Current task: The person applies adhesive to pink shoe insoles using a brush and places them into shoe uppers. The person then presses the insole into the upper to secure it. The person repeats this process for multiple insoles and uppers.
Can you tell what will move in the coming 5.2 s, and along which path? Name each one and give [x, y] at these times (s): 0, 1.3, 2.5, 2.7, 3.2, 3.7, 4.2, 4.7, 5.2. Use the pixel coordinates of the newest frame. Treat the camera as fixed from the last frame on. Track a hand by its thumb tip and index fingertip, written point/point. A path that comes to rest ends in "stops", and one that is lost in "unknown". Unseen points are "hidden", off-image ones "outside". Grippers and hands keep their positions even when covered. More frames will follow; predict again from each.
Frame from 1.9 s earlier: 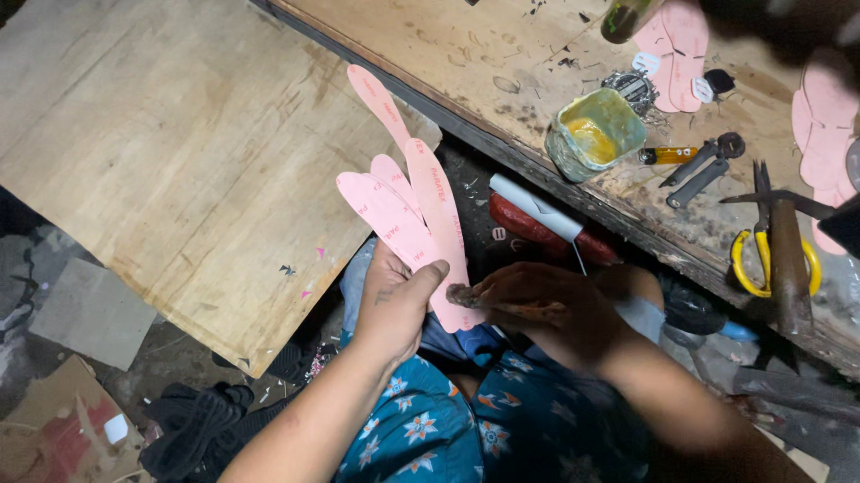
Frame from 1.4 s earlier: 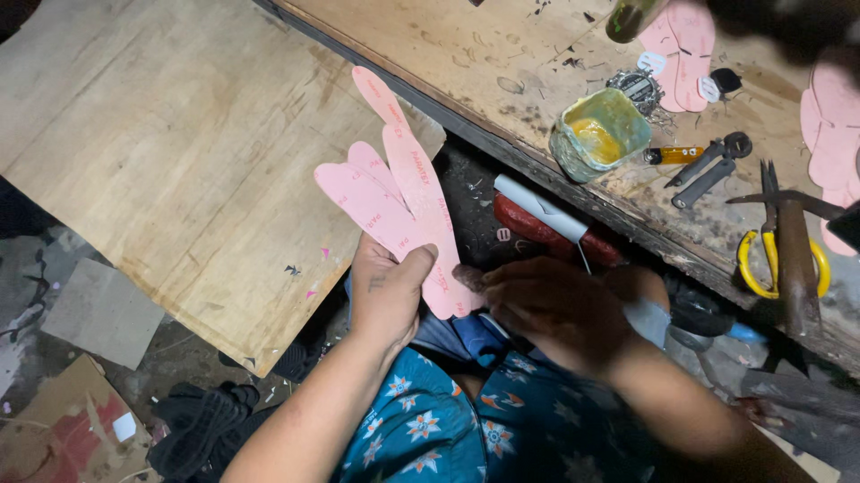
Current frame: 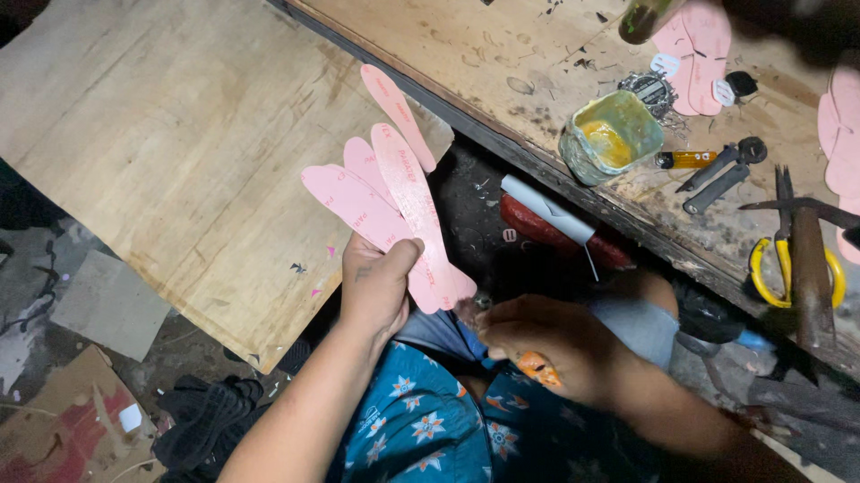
orange-handled glue brush: [513, 343] [649, 274] [700, 106] [692, 159] [548, 297] [571, 279] [639, 118] [653, 117] [569, 244]
stack of pink insoles: [365, 215] [347, 111] [414, 261] [440, 272] [471, 292] [463, 298] [444, 292] [434, 292] [474, 259]
pink insole: [417, 215] [384, 131] [379, 126] stops
pink insole: hidden hidden [410, 260] [438, 271] [471, 292] [463, 298] [441, 292] [434, 292] [475, 259]
left hand: [419, 244]/[413, 204] [380, 131]/[368, 135] [423, 288]/[428, 237] [446, 301]/[448, 230] [468, 331]/[486, 238] [459, 335]/[481, 250] [438, 303]/[462, 271] [432, 324]/[453, 286] [479, 310]/[489, 259]
right hand: [502, 365]/[486, 337] [634, 279]/[631, 259] [680, 114]/[681, 102] [695, 154]/[682, 147] [521, 290]/[520, 270] [537, 282]/[536, 265] [620, 126]/[631, 116] [638, 127]/[643, 117] [550, 264]/[551, 244]

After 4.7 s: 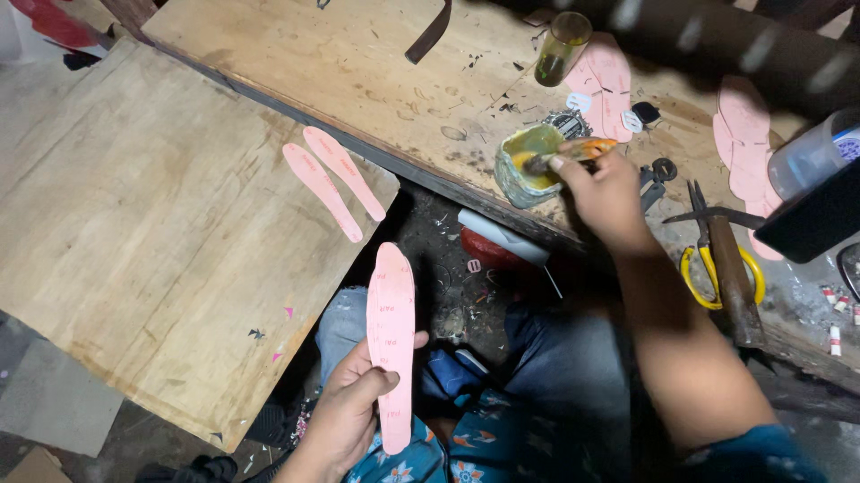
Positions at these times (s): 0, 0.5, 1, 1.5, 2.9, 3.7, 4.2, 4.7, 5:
orange-handled glue brush: [571, 153] [510, 280] [476, 325] [477, 373] [488, 345] [490, 264] [535, 305] [559, 315] [569, 305]
stack of pink insoles: [392, 342] [425, 306] [411, 298] [362, 273] [397, 307] [407, 326] [277, 236] [280, 206] [286, 207]
pink insole: [392, 342] [425, 306] [419, 298] [368, 272] [403, 307] [415, 325] [307, 232] [306, 212] [308, 210]
left hand: [393, 375]/[411, 333] [435, 355]/[440, 303] [420, 342]/[429, 297] [381, 296]/[385, 272] [403, 343]/[414, 315] [404, 370]/[424, 344] [318, 239]/[311, 222] [309, 215]/[284, 214] [323, 222]/[307, 214]
right hand: [560, 163]/[563, 153] [495, 302]/[494, 283] [473, 342]/[462, 326] [460, 391]/[454, 371] [475, 369]/[456, 360] [481, 286]/[479, 266] [511, 316]/[504, 312] [538, 327]/[524, 317] [557, 312]/[537, 301]

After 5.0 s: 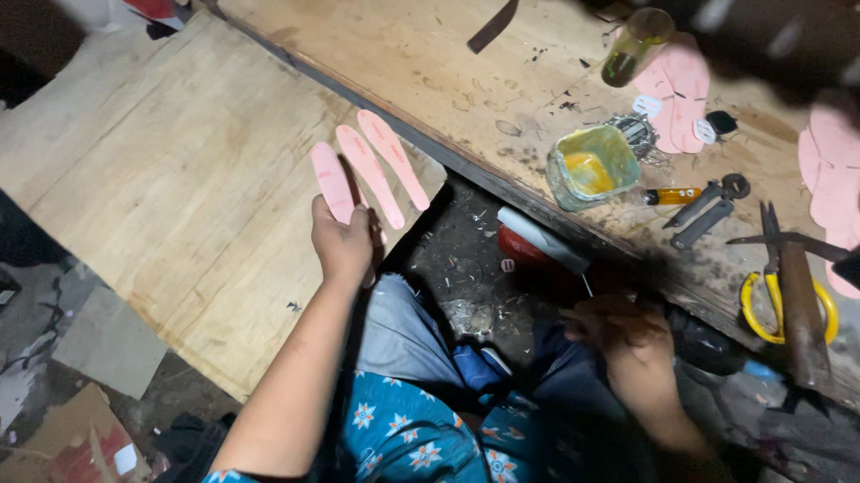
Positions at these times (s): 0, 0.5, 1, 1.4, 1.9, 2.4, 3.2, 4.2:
orange-handled glue brush: [611, 319] [683, 209] [602, 190] [599, 203] [676, 174] [658, 255] [601, 305] [575, 299]
square plastic glue tub: [591, 168] [596, 166] [586, 176] [594, 184] [608, 176] [621, 180] stops
stack of pink insoles: [335, 188] [525, 156] [521, 170] [535, 167] [537, 150] [506, 256] [483, 321] [485, 330]
pink insole: hidden [525, 156] [521, 170] [535, 167] [537, 150] [506, 256] [483, 321] [485, 330]
left hand: [368, 206]/[353, 197] [560, 176]/[534, 137] [547, 187]/[535, 150] [557, 192]/[548, 151] [553, 162]/[554, 151] [508, 253]/[526, 236] [481, 346]/[507, 288] [487, 363]/[514, 275]
right hand: [597, 326]/[576, 311] [684, 227]/[693, 211] [597, 198]/[597, 180] [599, 205]/[593, 190] [705, 183]/[698, 177] [675, 248]/[638, 246] [567, 301]/[575, 283] [550, 310]/[545, 294]

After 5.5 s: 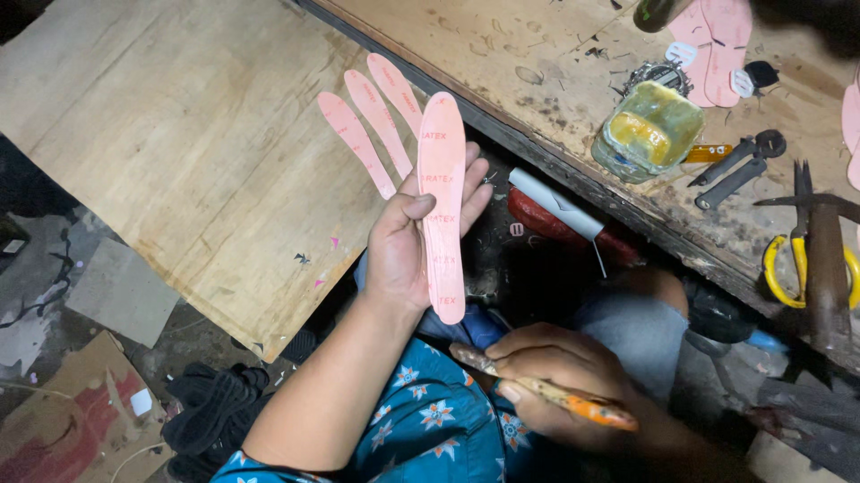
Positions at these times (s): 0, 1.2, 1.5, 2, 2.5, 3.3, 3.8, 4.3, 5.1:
orange-handled glue brush: [544, 388] [592, 226] [528, 305] [531, 323] [506, 316] [457, 257] [432, 257] [436, 243] [400, 220]
stack of pink insoles: [441, 208] [486, 275] [472, 265] [429, 213] [380, 210] [354, 230] [345, 240] [330, 237] [331, 220]
pink insole: [443, 208] [489, 275] [478, 265] [435, 211] [385, 206] [361, 217] [347, 223] [341, 209] [342, 172]
left hand: [430, 204]/[452, 141] [472, 289]/[507, 233] [447, 249]/[491, 204] [417, 208]/[435, 152] [358, 185]/[367, 141] [345, 224]/[326, 182] [353, 239]/[323, 195] [337, 241]/[304, 202] [323, 221]/[311, 180]
right hand: [507, 388]/[503, 366] [564, 238]/[561, 225] [506, 304]/[506, 281] [507, 325]/[505, 311] [495, 324]/[478, 307] [432, 260]/[431, 268] [409, 266]/[410, 244] [408, 247]/[407, 249] [380, 221]/[399, 213]

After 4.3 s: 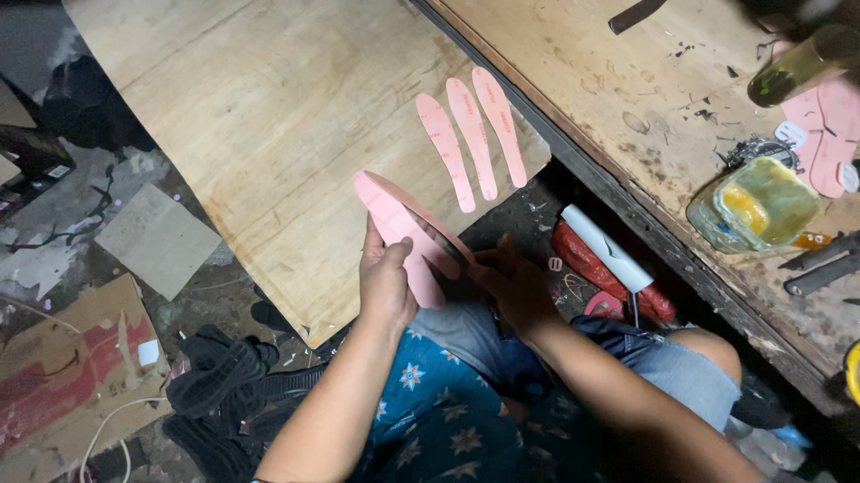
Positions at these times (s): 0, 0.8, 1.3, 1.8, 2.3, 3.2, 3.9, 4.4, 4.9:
orange-handled glue brush: [503, 268] [468, 236] [514, 255] [816, 207] [754, 194] [651, 358] [697, 320] [767, 188] [799, 195]
stack of pink insoles: [400, 239] [405, 222] [385, 221] [474, 280] [508, 297] [554, 314] [543, 312] [518, 339] [501, 309]
pink insole: [422, 215] [428, 178] stops
pink insole: hidden [405, 222] [385, 221] [474, 280] [508, 297] [554, 314] [543, 312] [519, 339] [508, 311]
left hand: [409, 245]/[382, 198] [399, 222]/[392, 178] [400, 218]/[409, 208] [479, 291]/[498, 266] [516, 305]/[531, 275] [560, 346]/[586, 272] [541, 338]/[576, 279] [502, 355]/[529, 307] [504, 352]/[507, 305]
right hand: [475, 266]/[470, 267] [449, 233]/[469, 229] [497, 257]/[494, 245] [788, 212]/[793, 199] [737, 210]/[747, 199] [621, 333]/[635, 315] [651, 301]/[668, 287] [748, 198]/[761, 184] [778, 200]/[783, 187]

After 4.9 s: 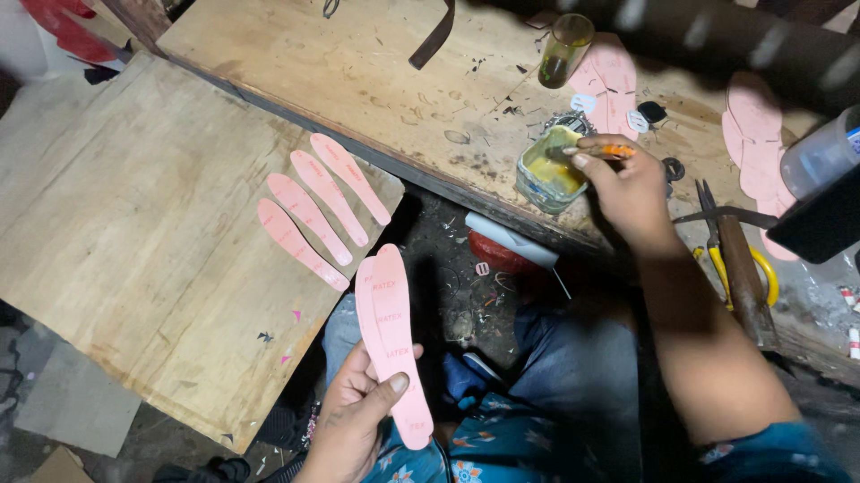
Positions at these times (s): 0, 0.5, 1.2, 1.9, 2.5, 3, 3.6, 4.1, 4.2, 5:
orange-handled glue brush: [594, 152] [513, 290] [474, 349] [493, 383] [471, 341] [472, 362] [503, 253] [526, 291] [537, 296] [579, 148]
stack of pink insoles: [390, 342] [419, 307] [385, 291] [342, 279] [382, 311] [363, 288] [385, 315] [243, 274] [243, 271] [258, 314]
pink insole: [396, 342] [423, 309] [385, 293] [341, 284] [382, 315] [357, 291] [384, 316] [258, 274] [258, 273] [272, 258]
left hand: [401, 382]/[397, 336] [441, 362]/[428, 291] [406, 326]/[416, 299] [367, 304]/[371, 277] [395, 346]/[405, 315] [374, 314]/[382, 287] [394, 347]/[400, 313] [278, 278]/[269, 268] [280, 278]/[269, 274] [259, 320]/[269, 307]
right hand: [581, 162]/[582, 149] [496, 306]/[496, 288] [468, 366]/[460, 357] [467, 399]/[460, 376] [457, 359]/[442, 346] [455, 385]/[439, 368] [479, 263]/[478, 249] [507, 303]/[500, 300] [511, 306]/[508, 309] [571, 156]/[578, 144]

